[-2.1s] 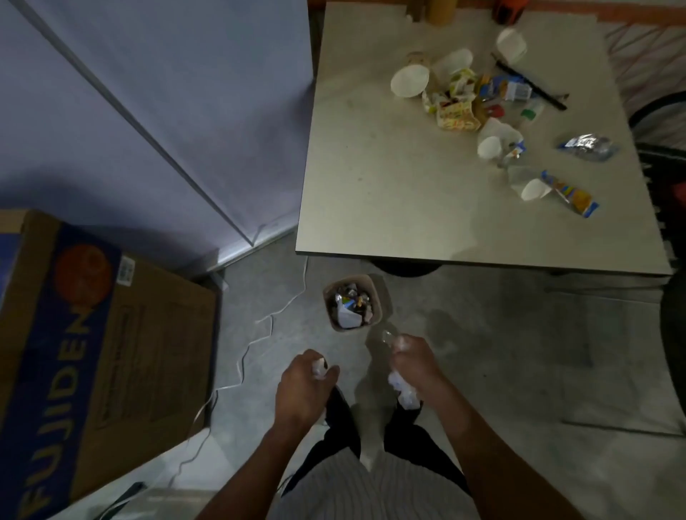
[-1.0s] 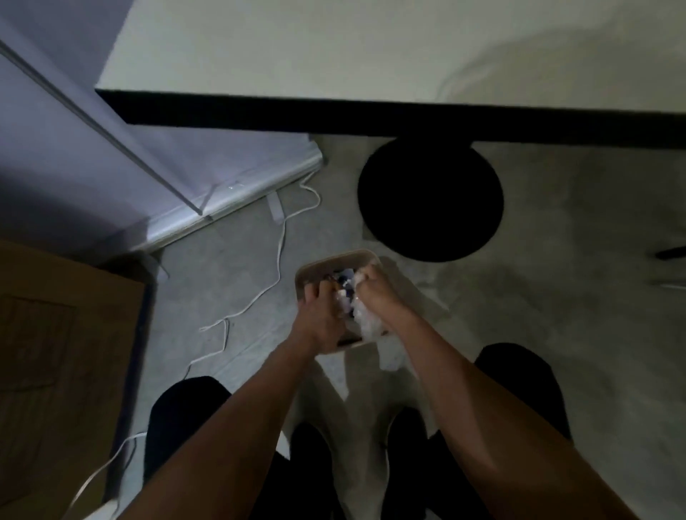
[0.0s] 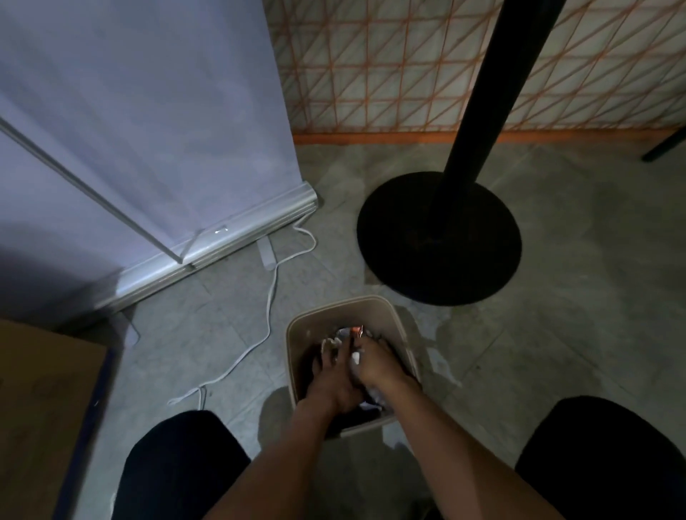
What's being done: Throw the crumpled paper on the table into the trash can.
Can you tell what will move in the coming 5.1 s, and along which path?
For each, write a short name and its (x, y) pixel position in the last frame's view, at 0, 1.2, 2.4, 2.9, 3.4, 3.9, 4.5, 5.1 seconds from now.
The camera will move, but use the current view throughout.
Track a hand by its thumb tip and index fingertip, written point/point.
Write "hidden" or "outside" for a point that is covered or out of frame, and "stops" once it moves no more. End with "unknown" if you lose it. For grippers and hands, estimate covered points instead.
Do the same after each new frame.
crumpled whitish plastic wrapper: (359, 357) (381, 366) hidden hidden hidden hidden hidden hidden
left hand: (371, 395)/(345, 332) (365, 417)/(332, 339) unknown
right hand: (344, 352)/(343, 337) (436, 338)/(427, 317) unknown

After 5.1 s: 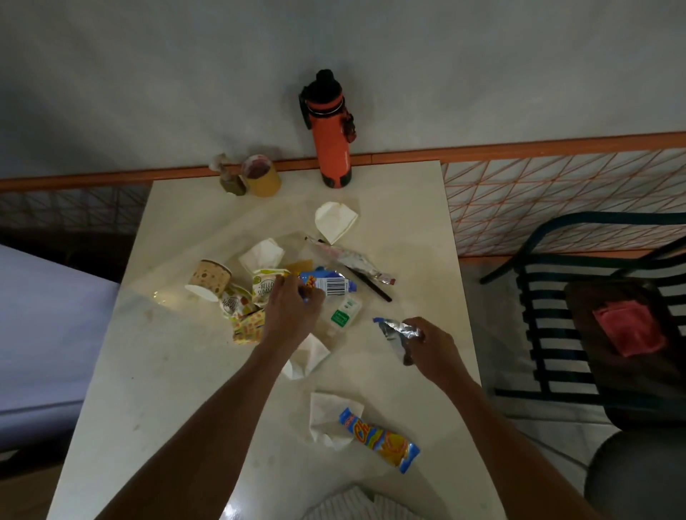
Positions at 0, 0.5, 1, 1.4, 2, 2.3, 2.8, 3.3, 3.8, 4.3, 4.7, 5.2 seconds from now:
silver foil wrapper: (399, 336) (385, 309) (363, 286) (360, 287) (392, 287) (397, 319) (385, 353) (346, 393) (363, 383) (357, 378) (375, 391) hidden
blue wrapper with barcode: (327, 283) (338, 283) (308, 265) (308, 295) (315, 298) (293, 306) (284, 388) (271, 421) (259, 433) (274, 418) (269, 406) (261, 380)
long clear plastic wrapper: (352, 259) (352, 259) (343, 256) (346, 256) (390, 296) (386, 324) (387, 377) hidden hidden hidden hidden hidden
left hand: (313, 289)/(304, 293) (323, 287)/(318, 262) (304, 268)/(303, 269) (302, 300)/(297, 295) (309, 303)/(307, 294) (311, 306)/(299, 318) (269, 377)/(290, 368) (260, 405)/(267, 387) (256, 424)/(258, 432) (281, 385)/(279, 389) (273, 387)/(277, 373) (262, 332)/(262, 336)
right hand: (411, 337)/(400, 331) (373, 284)/(383, 307) (355, 260)/(361, 245) (356, 266)/(359, 261) (394, 275)/(401, 281) (391, 305)/(391, 311) (388, 345)/(378, 338) (320, 372)/(317, 397) (328, 393)/(341, 394) (327, 362)/(334, 399) (366, 366)/(348, 357) (351, 284)/(350, 296)

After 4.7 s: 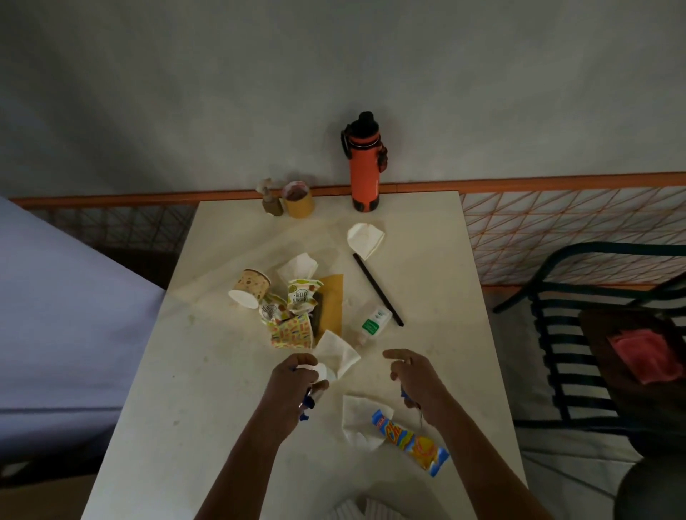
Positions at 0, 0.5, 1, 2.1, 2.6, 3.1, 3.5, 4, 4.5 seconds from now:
blue wrapper with barcode: (308, 402) (297, 378) hidden hidden hidden (281, 379) (274, 453) outside outside
long clear plastic wrapper: hidden hidden hidden hidden hidden (381, 362) (368, 458) outside outside
green and white crumpled wrapper: (303, 295) (303, 295) (303, 295) (301, 285) (301, 295) (286, 334) (290, 397) (260, 507) outside
folded white paper napkin: (364, 239) (364, 239) (364, 239) (359, 235) (370, 234) (352, 302) (351, 376) (336, 480) outside
left hand: (314, 382)/(319, 369) (303, 333)/(302, 338) (294, 285)/(292, 277) (302, 289)/(295, 281) (302, 301)/(294, 294) (295, 330)/(282, 327) (295, 400)/(281, 395) (266, 508)/(251, 496) outside
right hand: (399, 368)/(382, 360) (384, 294)/(381, 306) (359, 247)/(365, 254) (343, 251)/(367, 218) (353, 246)/(378, 228) (326, 303)/(349, 299) (334, 374)/(343, 378) (307, 482)/(324, 476) outside

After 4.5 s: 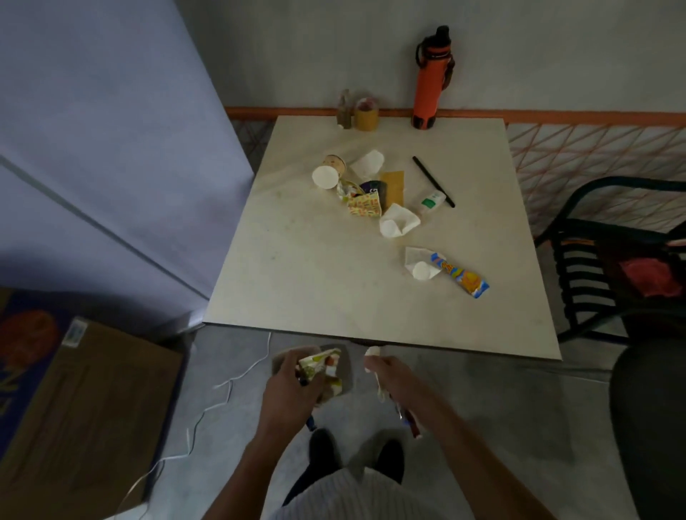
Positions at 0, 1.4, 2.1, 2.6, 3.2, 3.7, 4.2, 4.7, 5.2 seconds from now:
silver foil wrapper: hidden (296, 411) (310, 393) (308, 389) (306, 359) (306, 359) (306, 359) (306, 359) hidden
long clear plastic wrapper: (411, 422) (296, 418) (307, 396) (309, 394) hidden hidden hidden hidden hidden
green and white crumpled wrapper: (322, 370) (266, 376) (298, 367) (301, 367) (288, 371) (288, 371) (288, 371) (288, 371) hidden
folded white paper napkin: (375, 361) (294, 381) (307, 367) (308, 367) (296, 374) (296, 374) (296, 374) hidden hidden
left hand: (324, 374)/(313, 364) (270, 377)/(264, 370) (300, 374)/(294, 367) (303, 382)/(299, 360) (294, 372)/(295, 360) (293, 384)/(290, 365) (270, 401)/(271, 374) (235, 387)/(243, 362) (281, 345)/(288, 316)
right hand: (362, 356)/(365, 370) (284, 374)/(294, 379) (297, 370)/(309, 363) (299, 372)/(301, 369) (304, 364)/(302, 356) (302, 369)/(303, 359) (286, 390)/(292, 376) (267, 383)/(272, 364) (336, 352)/(343, 333)

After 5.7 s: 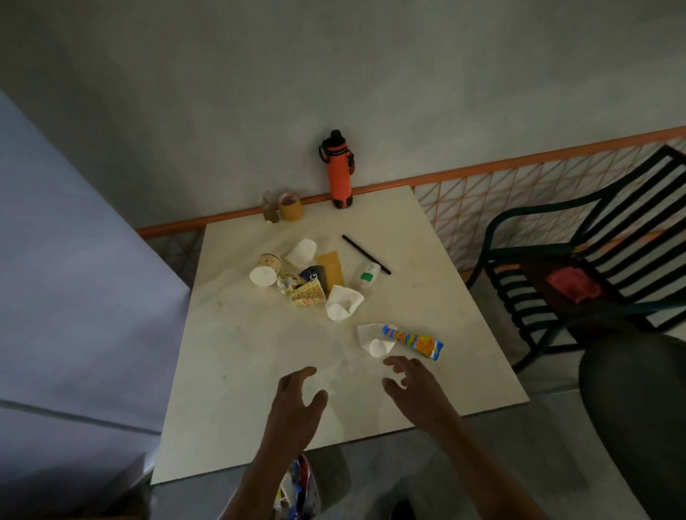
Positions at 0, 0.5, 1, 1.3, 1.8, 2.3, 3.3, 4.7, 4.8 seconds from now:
crumpled white paper napkin: (343, 303) (343, 303) (343, 303) (347, 301) (357, 311) (372, 334) (305, 327) (280, 324) (280, 325)
creased white paper napkin: (375, 340) (375, 340) (375, 340) (375, 340) (375, 340) (382, 344) (315, 337) (285, 336) (285, 337)
blue and orange snack wrapper: (413, 341) (413, 341) (401, 338) (401, 343) (413, 335) (413, 324) (346, 292) (289, 275) (289, 277)
left hand: (323, 389)/(315, 365) (344, 323)/(333, 307) (349, 295)/(335, 281) (354, 299)/(340, 286) (360, 307)/(340, 294) (380, 322)/(370, 329) (311, 315)/(307, 315) (277, 316)/(268, 311) (277, 316)/(269, 314)
right hand: (384, 377)/(383, 359) (414, 343)/(413, 327) (407, 337)/(407, 319) (410, 340)/(409, 327) (421, 326)/(417, 325) (419, 323)/(414, 325) (334, 296)/(344, 289) (285, 277)/(291, 268) (284, 278)/(290, 269)

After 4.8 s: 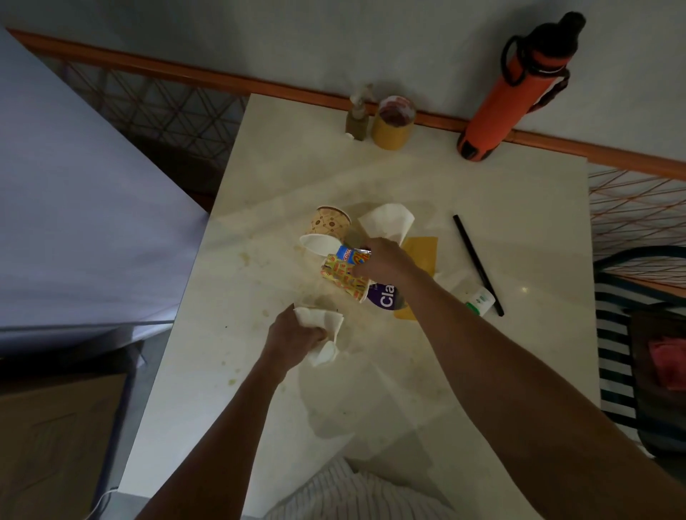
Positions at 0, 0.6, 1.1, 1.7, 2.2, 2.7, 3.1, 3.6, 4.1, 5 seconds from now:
crumpled white paper napkin: (320, 328) (320, 331) (323, 359) (343, 423) outside outside outside outside outside (256, 434)
creased white paper napkin: (324, 351) (324, 354) (326, 380) (344, 440) outside outside outside outside outside (256, 433)
blue and orange snack wrapper: (353, 256) (362, 269) (400, 303) (437, 404) outside outside outside outside outside (282, 425)
yellow patterned wrapper: (344, 277) (346, 294) (373, 322) (395, 391) (409, 494) outside outside outside outside (277, 419)
left hand: (325, 334)/(312, 318) (327, 335)/(314, 319) (333, 365)/(317, 346) (353, 431)/(343, 401) outside outside outside outside outside (258, 440)/(251, 427)
right hand: (350, 271)/(361, 250) (353, 290)/(375, 264) (386, 324)/(390, 315) (422, 414)/(437, 432) outside outside outside outside outside (275, 438)/(286, 416)

